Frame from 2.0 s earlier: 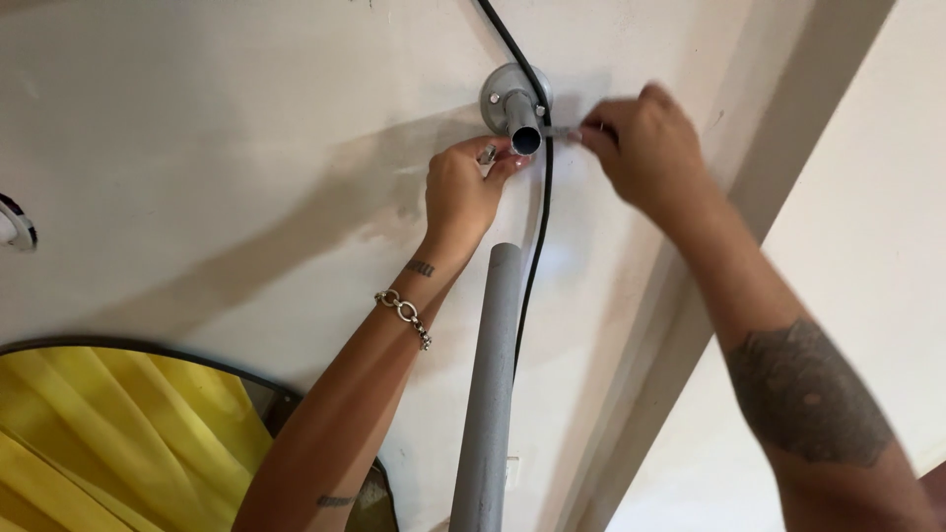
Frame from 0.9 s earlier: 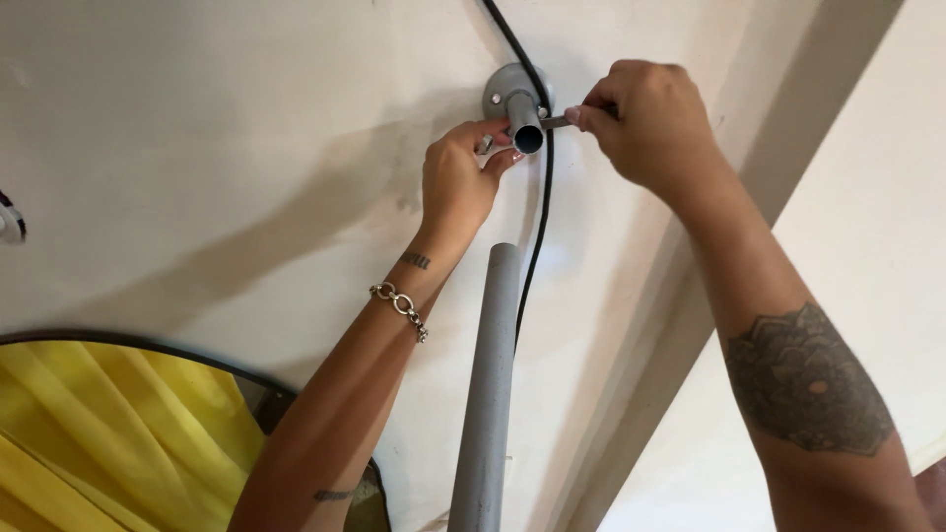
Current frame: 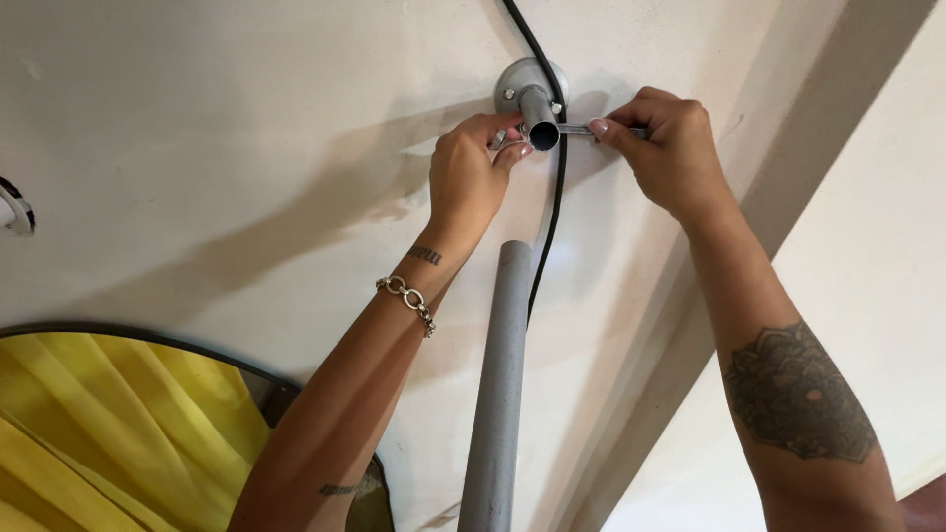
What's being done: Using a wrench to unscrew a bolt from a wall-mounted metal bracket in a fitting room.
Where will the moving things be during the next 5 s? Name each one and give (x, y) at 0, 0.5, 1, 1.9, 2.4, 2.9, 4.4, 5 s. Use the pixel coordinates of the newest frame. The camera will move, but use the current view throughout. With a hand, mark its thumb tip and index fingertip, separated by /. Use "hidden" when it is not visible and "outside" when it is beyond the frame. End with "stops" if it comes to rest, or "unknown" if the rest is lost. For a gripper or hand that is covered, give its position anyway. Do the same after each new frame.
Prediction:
silver combination wrench: (588, 132) (529, 177) (511, 172) (507, 167) (535, 181) (577, 101) (508, 173) (510, 173)
metal socket wrench: (498, 142) (473, 141) (492, 166) (490, 153) (497, 150) (484, 152) (497, 141) (500, 135)
left hand: (522, 145)/(520, 119) (518, 149)/(511, 117) (517, 160)/(516, 148) (513, 152)/(514, 143) (540, 159)/(527, 146) (534, 159)/(517, 149) (527, 142)/(523, 145) (523, 140)/(516, 148)
right hand: (596, 125)/(600, 133) (544, 194)/(550, 212) (506, 192)/(490, 213) (495, 182)/(483, 205) (537, 188)/(525, 197) (582, 96)/(603, 96) (495, 187)/(483, 194) (492, 184)/(487, 194)

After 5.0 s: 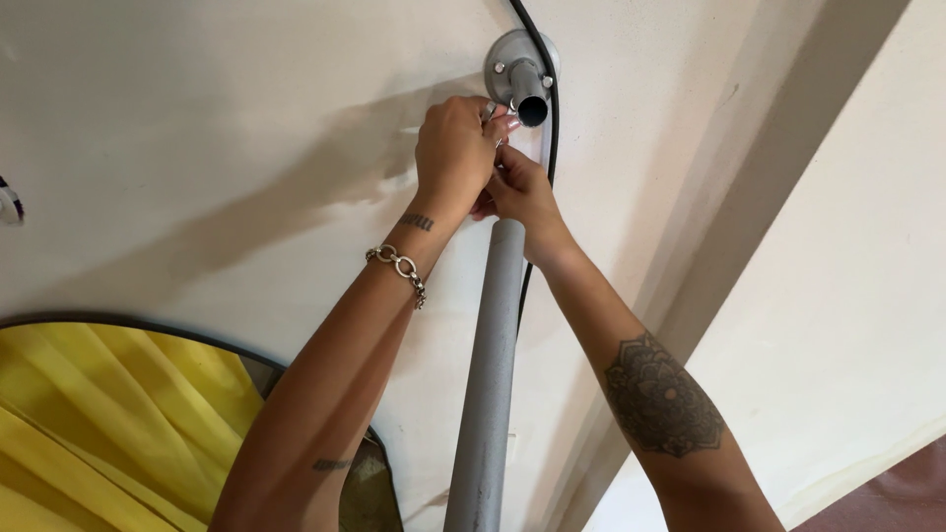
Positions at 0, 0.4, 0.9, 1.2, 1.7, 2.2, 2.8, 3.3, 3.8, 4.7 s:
silver combination wrench: (498, 151) (563, 136) (575, 80) (577, 92) (578, 92) (510, 159) (498, 157) (486, 142) (498, 161) (491, 159)
metal socket wrench: (488, 112) (493, 118) (485, 117) (480, 114) (477, 118) (472, 139) (475, 135) (481, 116) (480, 122) (479, 127)
left hand: (511, 117)/(504, 125) (527, 127)/(510, 137) (525, 125)/(512, 122) (522, 118)/(513, 119) (524, 123)/(513, 124) (519, 135)/(511, 128) (510, 134)/(505, 127) (493, 121)/(473, 144) (505, 135)/(502, 138) (511, 137)/(507, 129)
right hand: (480, 162)/(476, 173) (564, 141)/(572, 144) (571, 76)/(599, 72) (589, 84)/(599, 86) (581, 91)/(595, 97) (500, 176)/(496, 184) (488, 168)/(479, 180) (464, 157)/(459, 166) (495, 167)/(499, 190) (485, 166)/(478, 181)

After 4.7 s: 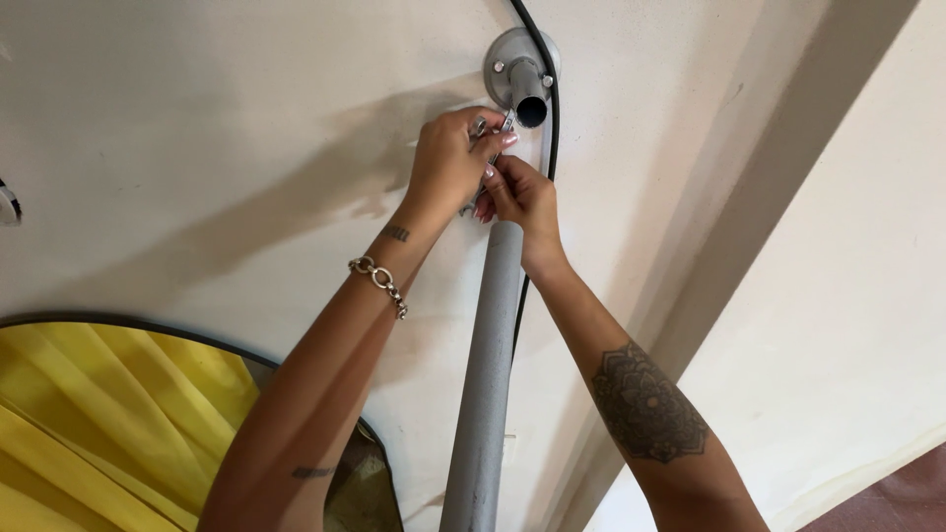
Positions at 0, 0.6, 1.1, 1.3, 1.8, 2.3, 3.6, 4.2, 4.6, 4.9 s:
silver combination wrench: (491, 160) (487, 149) (487, 148) (487, 147) (487, 148) (526, 144) (550, 142) (556, 72) (571, 107) (563, 117)
metal socket wrench: (479, 127) (486, 116) (481, 114) (481, 113) (481, 110) (473, 114) (478, 111) stops
left hand: (511, 137)/(507, 128) (488, 126)/(479, 144) (500, 128)/(493, 136) (496, 128)/(491, 138) (494, 128)/(484, 145) (513, 133)/(501, 134) (516, 110)/(509, 94) (516, 114)/(507, 102) (524, 120)/(514, 96) (525, 123)/(515, 95)
right hand: (484, 166)/(477, 181) (484, 155)/(478, 160) (481, 152)/(476, 164) (478, 152)/(472, 162) (479, 151)/(473, 162) (531, 157)/(537, 162) (545, 144)/(558, 159) (562, 82)/(592, 73) (563, 113)/(587, 110) (551, 122)/(570, 124)

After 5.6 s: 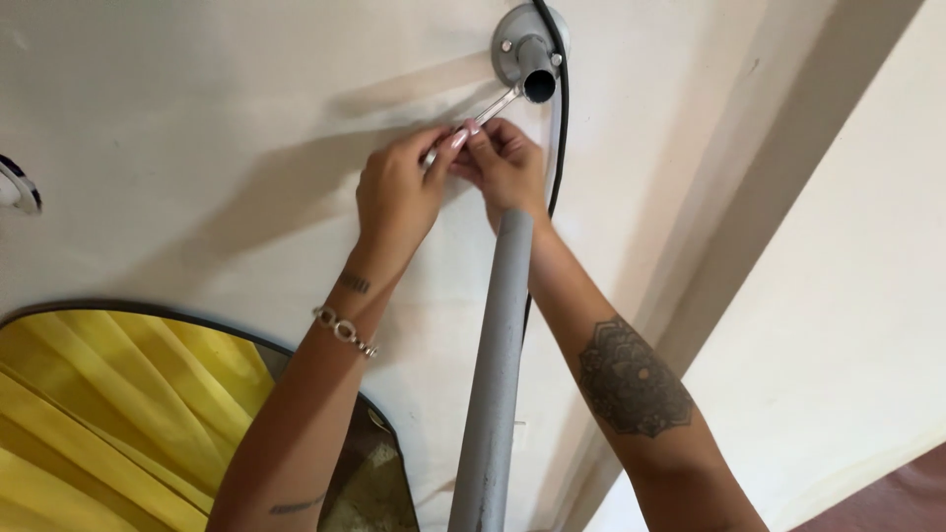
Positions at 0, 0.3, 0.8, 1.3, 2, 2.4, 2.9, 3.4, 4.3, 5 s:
silver combination wrench: (480, 120) (478, 110) (470, 98) (474, 87) (476, 93) (473, 95) (464, 92) (467, 89) (543, 143) (601, 108)
metal socket wrench: (429, 158) (422, 140) (408, 111) (409, 90) (410, 105) (409, 109) (404, 93) (408, 91) (532, 181) (589, 136)
left hand: (460, 132)/(457, 130) (437, 114)/(442, 104) (425, 101)/(437, 96) (431, 89)/(447, 84) (430, 97)/(451, 92) (435, 100)/(447, 92) (433, 84)/(440, 95) (437, 83)/(443, 94) (565, 171)/(552, 176) (635, 105)/(630, 151)
right hand: (473, 123)/(469, 135) (468, 109)/(458, 122) (462, 94)/(458, 116) (466, 85)/(458, 101) (468, 89)/(466, 114) (484, 95)/(476, 108) (511, 89)/(512, 104) (511, 83)/(511, 103) (592, 211)/(613, 165) (699, 269)/(625, 192)

